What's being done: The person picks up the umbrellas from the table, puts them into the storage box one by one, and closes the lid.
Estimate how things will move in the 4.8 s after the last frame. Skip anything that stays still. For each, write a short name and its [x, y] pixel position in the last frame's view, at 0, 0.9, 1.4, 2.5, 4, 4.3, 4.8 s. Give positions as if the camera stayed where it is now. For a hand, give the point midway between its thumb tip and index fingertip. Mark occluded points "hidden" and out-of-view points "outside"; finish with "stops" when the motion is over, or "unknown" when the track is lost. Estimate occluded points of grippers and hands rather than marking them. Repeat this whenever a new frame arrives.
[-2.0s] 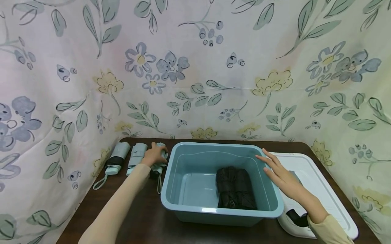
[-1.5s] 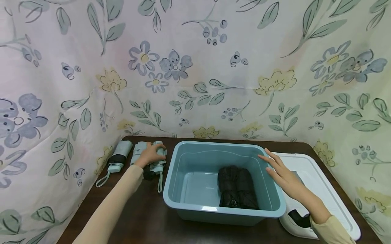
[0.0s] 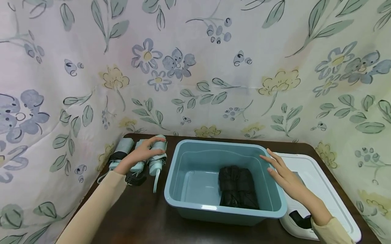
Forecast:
light blue folded umbrella: [158, 152] [161, 147] [167, 147] [191, 160] [213, 173] [213, 176] [216, 181]
left hand: [164, 146] [166, 138] [172, 137] [199, 150] [221, 163] [222, 167] [224, 172]

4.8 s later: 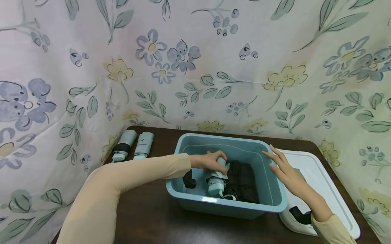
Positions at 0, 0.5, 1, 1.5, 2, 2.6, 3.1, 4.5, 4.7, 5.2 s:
left hand: [226, 167] [225, 170] [224, 172] [225, 170] [224, 166] [222, 158] [212, 143] [168, 138] [164, 140] [157, 144]

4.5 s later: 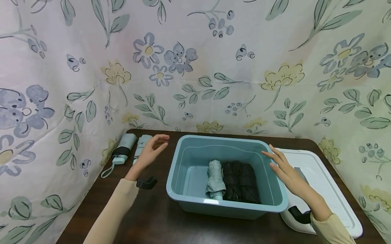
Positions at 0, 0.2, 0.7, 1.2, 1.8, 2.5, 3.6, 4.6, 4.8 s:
light blue folded umbrella: [142, 149] [142, 149] [142, 149] [142, 149] [142, 149] [144, 151] [146, 150] [154, 146] [154, 145]
left hand: [167, 140] [163, 142] [156, 147] [153, 153] [151, 152] [150, 149] [148, 143] [152, 138] [152, 137]

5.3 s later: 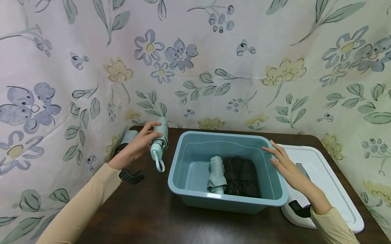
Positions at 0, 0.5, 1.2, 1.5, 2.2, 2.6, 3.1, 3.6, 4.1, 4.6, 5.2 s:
light blue folded umbrella: [160, 136] [172, 135] [190, 141] [194, 146] [204, 157] [207, 159] [208, 166] [206, 171] [206, 173] [202, 173] [202, 173]
left hand: [160, 129] [172, 126] [191, 132] [199, 137] [211, 149] [215, 152] [215, 159] [213, 162] [211, 163] [208, 163] [213, 165]

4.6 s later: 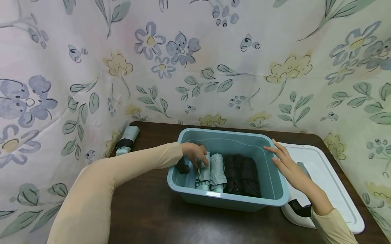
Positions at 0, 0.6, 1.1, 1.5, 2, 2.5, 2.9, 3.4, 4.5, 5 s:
left hand: [208, 162] [213, 163] [215, 158] [211, 149] [196, 139] [178, 137] [169, 139] [159, 144] [138, 146] [133, 143]

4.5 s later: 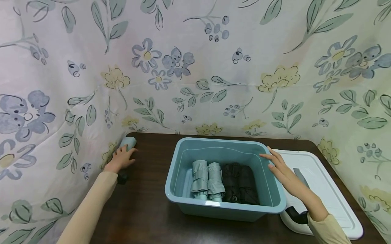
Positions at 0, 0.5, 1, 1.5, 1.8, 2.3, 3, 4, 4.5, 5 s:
light blue folded umbrella with black band: [123, 152] [123, 152] [123, 152] [124, 151] [125, 152] [128, 153] [136, 154] [151, 150] [156, 147] [162, 148]
left hand: [134, 156] [130, 154] [131, 152] [131, 153] [130, 153] [132, 150] [139, 148] [150, 141] [153, 136] [160, 135]

